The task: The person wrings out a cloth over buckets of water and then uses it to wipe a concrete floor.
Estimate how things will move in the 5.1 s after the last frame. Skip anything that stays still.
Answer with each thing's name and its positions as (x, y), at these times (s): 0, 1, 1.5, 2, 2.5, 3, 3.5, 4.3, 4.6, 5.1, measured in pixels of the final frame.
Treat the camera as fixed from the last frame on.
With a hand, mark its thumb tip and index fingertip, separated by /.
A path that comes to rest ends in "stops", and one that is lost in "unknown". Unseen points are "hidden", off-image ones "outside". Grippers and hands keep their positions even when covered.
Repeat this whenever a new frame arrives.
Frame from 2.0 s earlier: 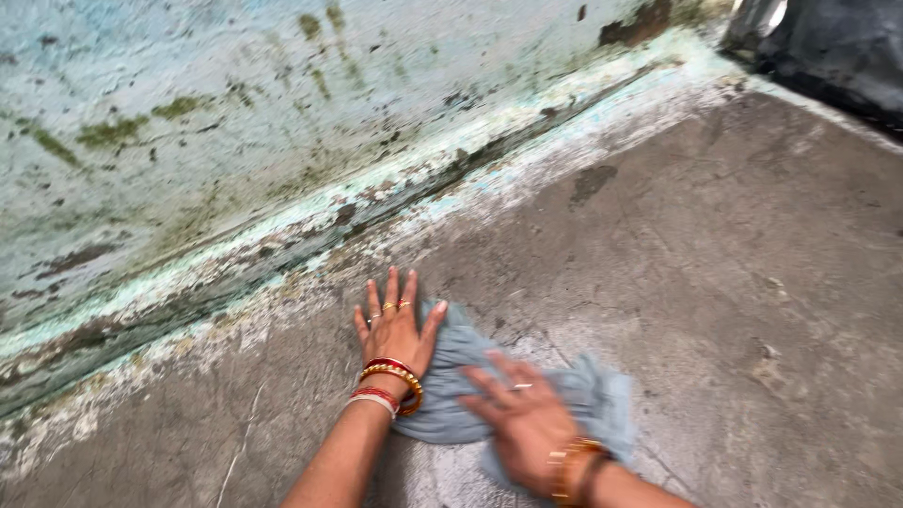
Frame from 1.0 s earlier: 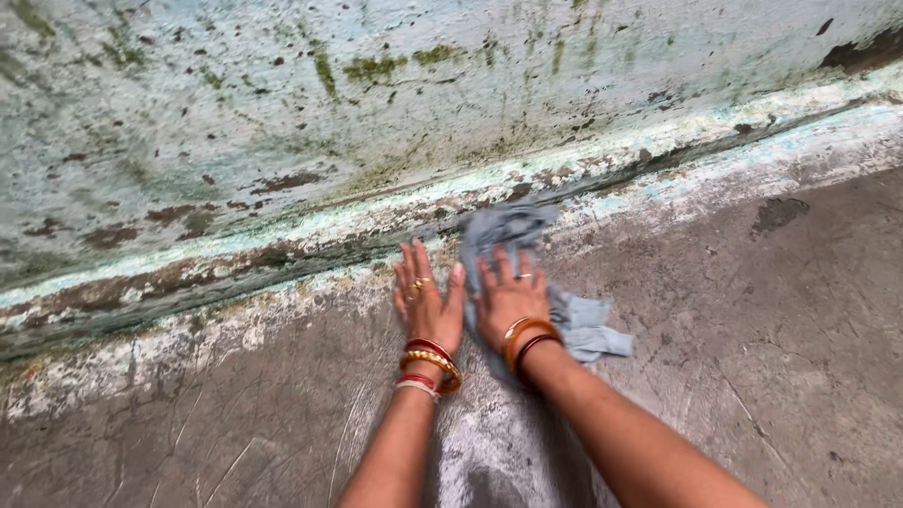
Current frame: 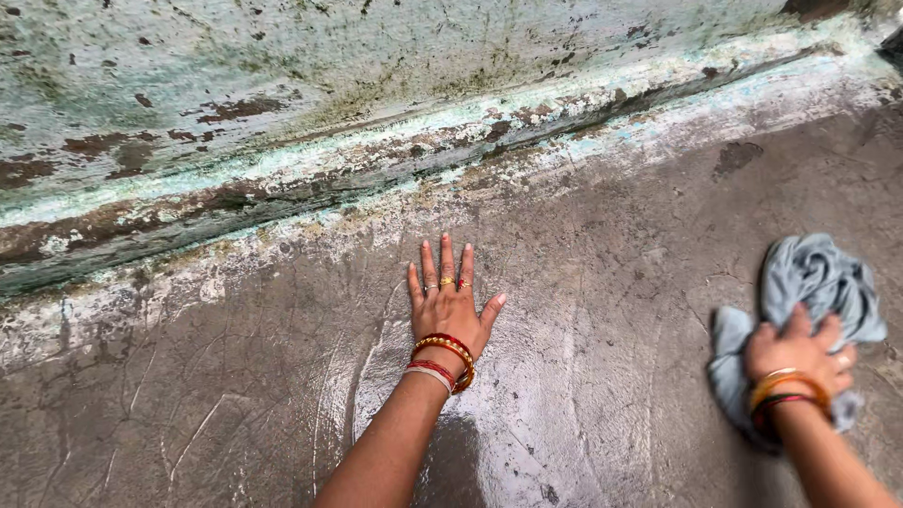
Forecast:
light blue-grey cloth: (800, 327) (852, 333) (772, 364) (785, 405) outside outside outside outside outside outside
left hand: (506, 295)/(467, 245) (691, 311)/(662, 251) (741, 329)/(706, 276) (725, 350)/(704, 306) outside outside outside outside outside outside
right hand: (754, 326)/(788, 302) (822, 329)/(855, 305) (728, 386)/(759, 340) (743, 417)/(763, 372) outside outside outside outside outside outside

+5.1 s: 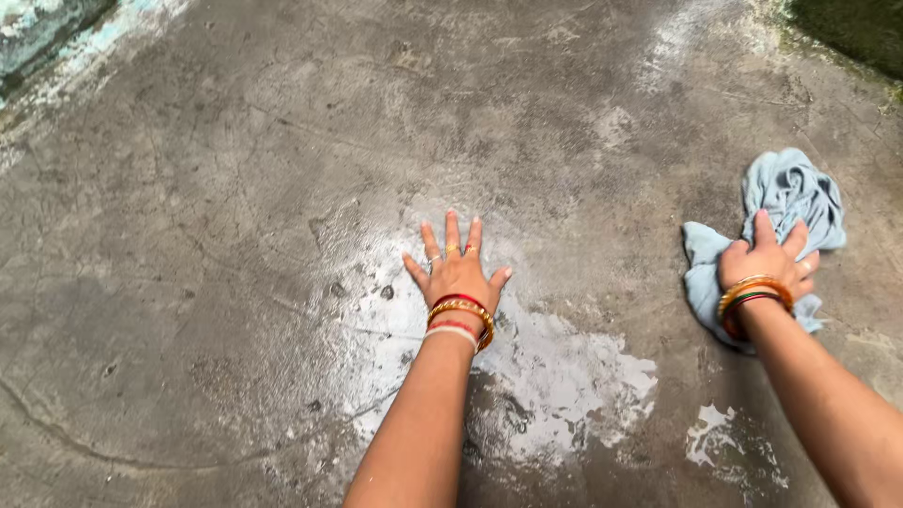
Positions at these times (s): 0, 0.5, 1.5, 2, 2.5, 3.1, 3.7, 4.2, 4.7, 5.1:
light blue-grey cloth: (766, 240) (323, 306) (489, 290) (329, 192) (469, 80) (142, 384) (105, 158) (28, 440) outside (271, 223)
left hand: (508, 273)/(475, 219) (406, 251)/(359, 224) (437, 223)/(401, 200) (209, 220)/(172, 204) (162, 242)/(110, 218) outside outside outside outside outside
right hand: (736, 244)/(758, 214) (312, 379)/(295, 335) (453, 340)/(455, 296) (342, 216)/(313, 182) (419, 79)/(420, 34) (192, 384)/(114, 419) (83, 200)/(55, 155) outside outside (245, 247)/(235, 207)

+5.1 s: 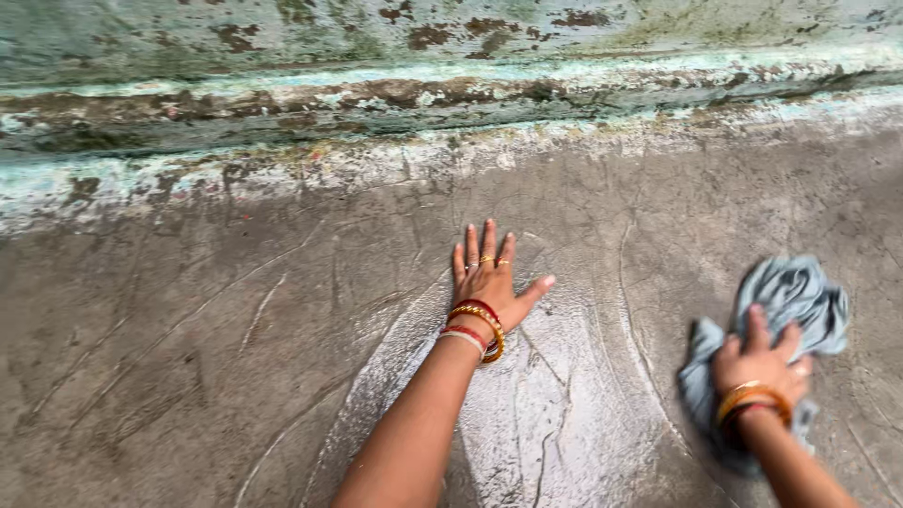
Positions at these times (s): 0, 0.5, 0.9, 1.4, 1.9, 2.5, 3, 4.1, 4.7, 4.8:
light blue-grey cloth: (769, 346) (346, 313) (628, 264) (616, 221) (339, 301) (483, 232) (372, 210) (117, 346) (484, 292) (441, 362)
left hand: (548, 280)/(505, 233) (459, 219)/(422, 201) (398, 221)/(361, 193) (406, 216)/(362, 185) (256, 188)/(208, 180) (247, 301)/(180, 270) (228, 362)/(141, 322) (105, 387)/(34, 377) (204, 443)/(140, 415) (196, 460)/(136, 434)
right hand: (720, 335)/(743, 303) (354, 353)/(338, 314) (603, 266)/(620, 232) (573, 201)/(609, 177) (258, 353)/(256, 315) (468, 248)/(468, 214) (307, 230)/(316, 182) (120, 364)/(87, 325) (445, 308)/(447, 264) (385, 393)/(412, 327)

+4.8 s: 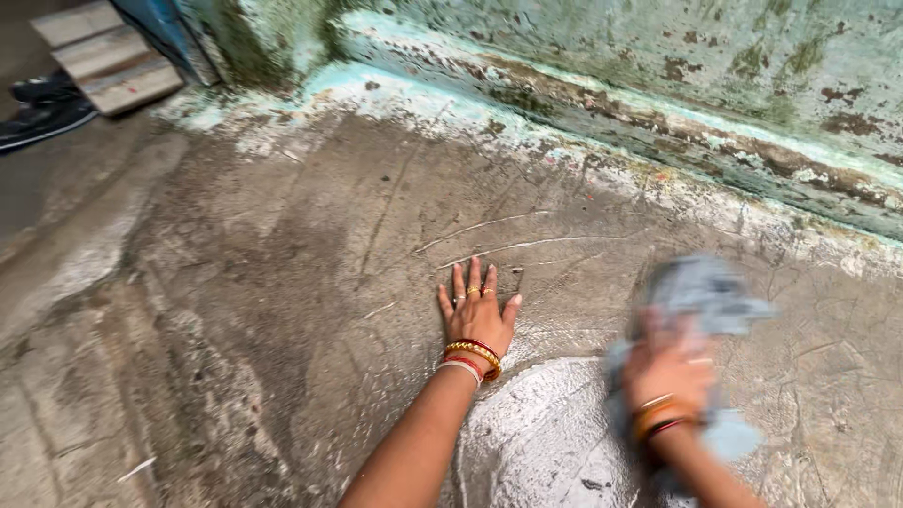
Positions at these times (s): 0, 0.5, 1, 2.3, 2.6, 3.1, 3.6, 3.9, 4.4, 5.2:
light blue-grey cloth: (689, 353) (409, 312) (685, 330) (417, 218) (381, 183) (370, 169) (346, 126) (413, 128) (478, 119) (290, 194)
left hand: (515, 299)/(486, 264) (353, 336)/(313, 311) (366, 322)/(334, 302) (369, 198)/(344, 179) (353, 179)/(327, 170) (342, 170)/(316, 159) (345, 167)/(314, 152) (347, 169)/(318, 159) (349, 158)/(317, 152) (280, 157)/(228, 149)
right hand: (625, 349)/(674, 315) (417, 331)/(401, 299) (645, 327)/(660, 295) (401, 247)/(386, 217) (372, 208)/(355, 189) (362, 196)/(345, 177) (340, 144)/(319, 133) (411, 146)/(393, 127) (465, 137)/(448, 117) (271, 234)/(254, 220)

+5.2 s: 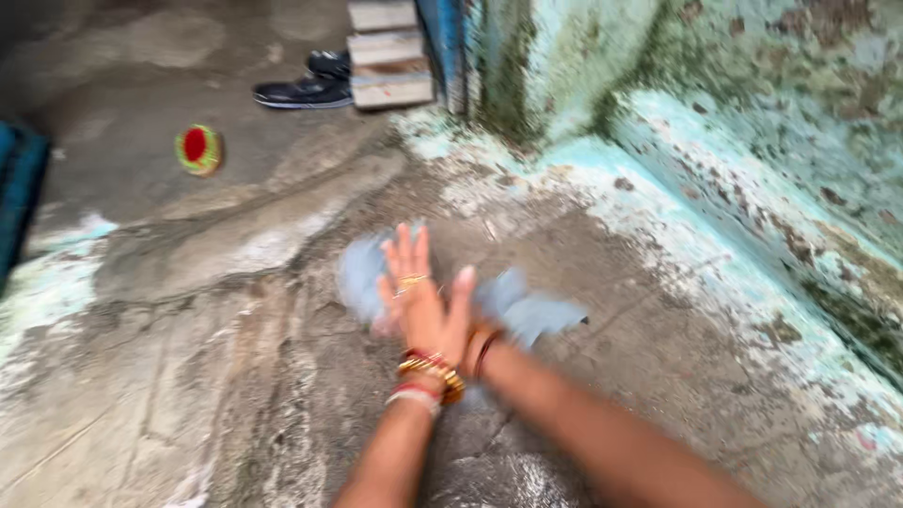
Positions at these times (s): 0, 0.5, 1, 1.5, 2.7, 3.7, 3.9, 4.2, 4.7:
light blue-grey cloth: (459, 294) (600, 267) (382, 236) (352, 477) (497, 241) (628, 440) (454, 481) outside outside
left hand: (471, 272)/(418, 230) (359, 324)/(320, 291) (360, 317)/(307, 288) (300, 327)/(255, 296) (420, 347)/(379, 301) (494, 444)/(430, 394) (483, 452)/(418, 402) (554, 479)/(488, 418) outside/(608, 456)
right hand: (411, 337)/(404, 302) (579, 281)/(581, 243) (353, 262)/(339, 227) outside/(291, 504) (485, 256)/(476, 227) (582, 443)/(592, 402) outside/(409, 491) outside outside

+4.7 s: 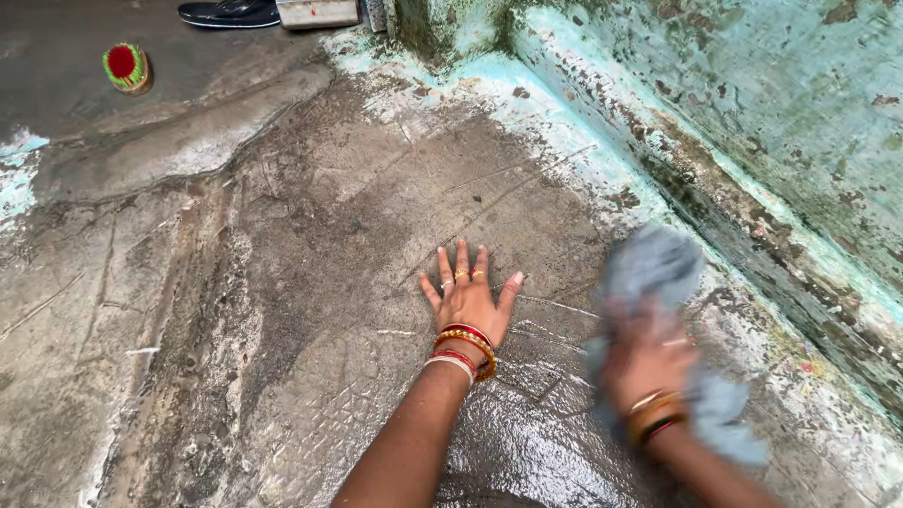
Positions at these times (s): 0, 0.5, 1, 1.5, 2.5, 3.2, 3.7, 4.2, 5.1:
light blue-grey cloth: (660, 339) (376, 286) (620, 271) (238, 380) (143, 258) (48, 296) (214, 226) (81, 223) outside
left hand: (519, 276)/(479, 247) (390, 293)/(345, 270) (366, 328)/(322, 312) (126, 320)/(62, 303) (32, 330)/(8, 305) (50, 308)/outside (64, 306)/outside (68, 303)/outside outside
right hand: (611, 349)/(619, 302) (375, 307)/(365, 272) (599, 296)/(608, 262) (228, 334)/(201, 308) (120, 289)/(126, 245) (64, 312)/(22, 290) (204, 251)/(206, 217) (61, 238)/(44, 206) outside

